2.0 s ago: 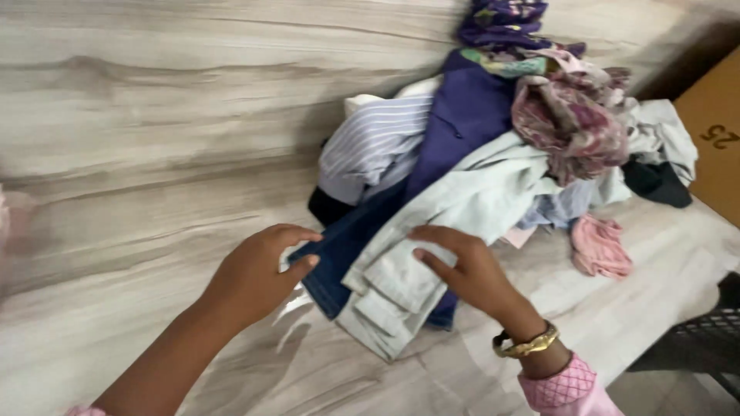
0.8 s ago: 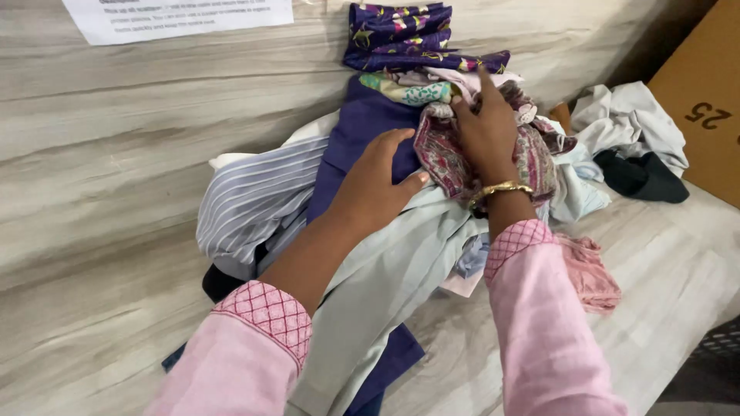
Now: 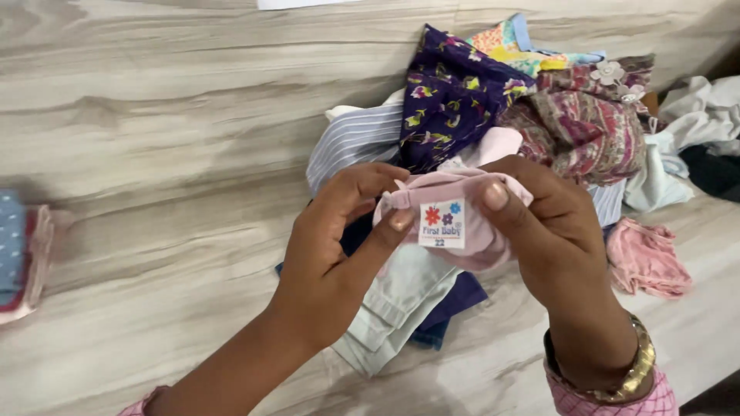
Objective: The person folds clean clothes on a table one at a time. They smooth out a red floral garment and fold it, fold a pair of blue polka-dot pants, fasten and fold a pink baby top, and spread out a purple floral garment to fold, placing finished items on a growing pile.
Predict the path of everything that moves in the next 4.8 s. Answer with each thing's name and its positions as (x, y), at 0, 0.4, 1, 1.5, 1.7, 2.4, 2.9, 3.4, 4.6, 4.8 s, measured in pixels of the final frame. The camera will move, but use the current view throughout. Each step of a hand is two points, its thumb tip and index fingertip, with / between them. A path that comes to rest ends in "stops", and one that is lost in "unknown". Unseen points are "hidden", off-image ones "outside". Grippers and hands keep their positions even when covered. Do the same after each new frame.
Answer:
pink baby top: (462, 214) (329, 320) outside (264, 348) outside outside outside outside outside outside
left hand: (407, 214)/(405, 190) outside/(267, 354) outside (26, 344)/(20, 326) outside outside outside outside outside outside
right hand: (495, 185)/(466, 183) (344, 216)/(351, 215) outside/(247, 366) (322, 385)/(291, 334) outside (210, 355)/(227, 336) outside/(211, 395) outside outside outside

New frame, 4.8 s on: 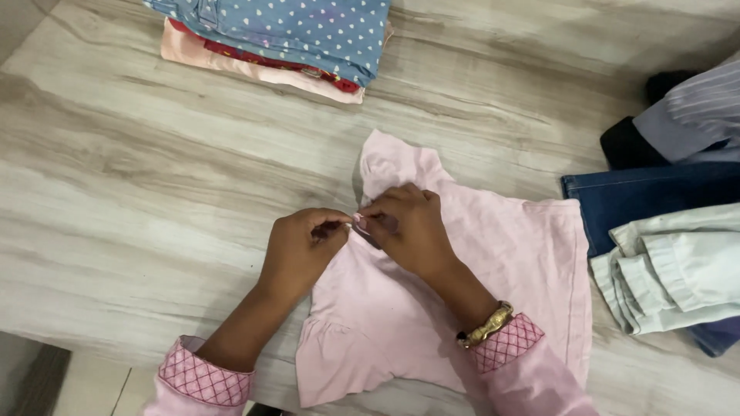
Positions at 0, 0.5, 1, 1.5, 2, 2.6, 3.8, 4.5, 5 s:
right hand: (365, 223)/(363, 216) (364, 226)/(368, 223) (361, 235)/(364, 224) (364, 232)/(365, 226) (367, 228)/(367, 218) (365, 233)/(367, 221) (369, 222)/(366, 219) (371, 220)/(366, 220) (398, 221)/(392, 196)

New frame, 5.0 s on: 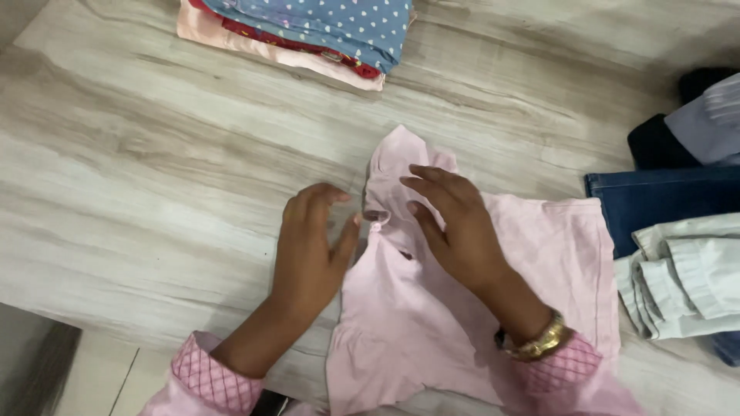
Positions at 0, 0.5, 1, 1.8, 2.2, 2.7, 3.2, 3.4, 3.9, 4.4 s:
pink baby top: (462, 289) (451, 300) (467, 293) (462, 283) (462, 290) (460, 291) (475, 287) (469, 279) (463, 312) (467, 310)
left hand: (364, 228)/(354, 200) (409, 331)/(404, 255) (332, 386)/(359, 342) (344, 292)/(338, 288) (350, 305)/(339, 279) (420, 380)/(426, 320) (397, 230)/(414, 210) (402, 177)/(416, 133) (359, 232)/(378, 222) (343, 283)/(373, 271)
right hand: (411, 210)/(405, 184) (467, 301)/(484, 242) (524, 413)/(529, 377) (573, 375)/(580, 341) (586, 379)/(608, 362) (476, 401)/(514, 346) (577, 315)/(578, 279) (567, 260)/(569, 219) (567, 306)/(575, 297) (574, 342)/(564, 320)

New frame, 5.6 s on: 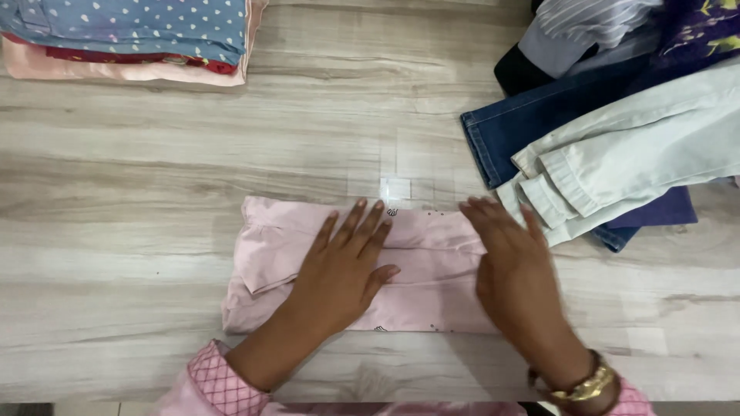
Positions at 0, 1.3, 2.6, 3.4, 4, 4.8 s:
pink baby top: (376, 266) (392, 268) (339, 251) (346, 262) (351, 258) (352, 258)
left hand: (394, 271)/(384, 219) (512, 362)/(517, 338) (291, 273)/(267, 266) (299, 340)/(311, 327) (356, 323)/(345, 260) (311, 280)/(291, 285)
right hand: (482, 250)/(461, 213) (526, 257)/(533, 242) (334, 190)/(339, 174) (443, 301)/(423, 288) (360, 309)/(352, 250) (372, 221)/(377, 203)

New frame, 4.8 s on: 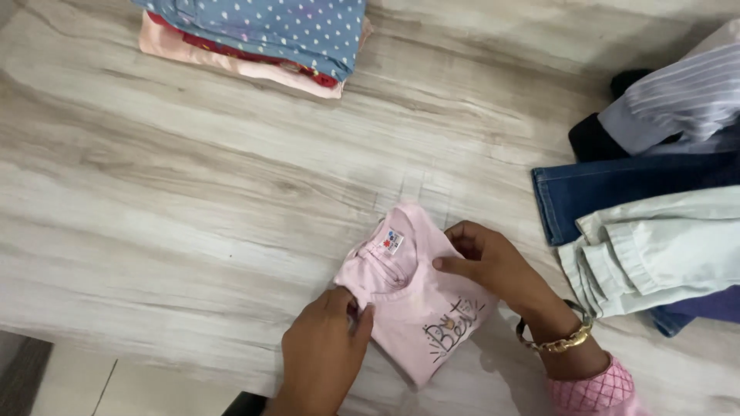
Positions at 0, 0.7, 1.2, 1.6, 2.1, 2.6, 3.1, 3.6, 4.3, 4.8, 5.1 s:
pink baby top: (414, 295) (288, 52) outside outside stops
purple floral garment: outside outside outside outside outside outside outside outside (483, 300) (500, 294) (447, 277)
left hand: (369, 307)/(348, 308) (234, 91)/(217, 9) outside (252, 29)/outside (561, 206)/(557, 191) outside outside outside outside (399, 69)/(370, 61) (209, 156)/(193, 149)
right hand: (436, 264)/(439, 247) (354, 81)/(335, 16) (324, 32)/outside (367, 70)/(358, 35) (656, 199)/(643, 180) outside outside outside (657, 292)/(644, 262) outside outside

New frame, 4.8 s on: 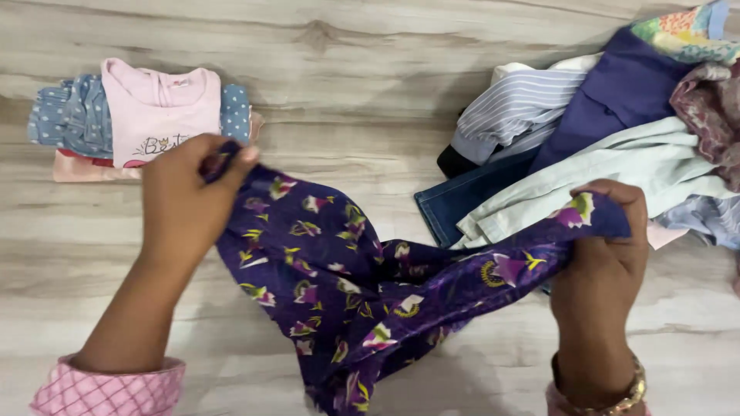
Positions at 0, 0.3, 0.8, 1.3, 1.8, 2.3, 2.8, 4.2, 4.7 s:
purple floral garment: (370, 289) (350, 293) (334, 322) (322, 284) (326, 318) (322, 317) (312, 309) (324, 319) (328, 325)
left hand: (255, 158)/(238, 156) (132, 252)/(117, 250) (246, 304)/(255, 276) (193, 293)/(187, 259) (319, 354)/(300, 355) (307, 242)/(289, 233) (343, 257)/(348, 253) (366, 262)/(367, 239) (359, 254)/(361, 234)
right hand: (577, 213)/(591, 206) (588, 265)/(587, 256) (467, 296)/(467, 282) (525, 290)/(538, 255) (447, 289)/(451, 280) (402, 306)/(405, 295) (361, 268)/(351, 247) (424, 280)/(419, 250) (431, 234)/(433, 223)

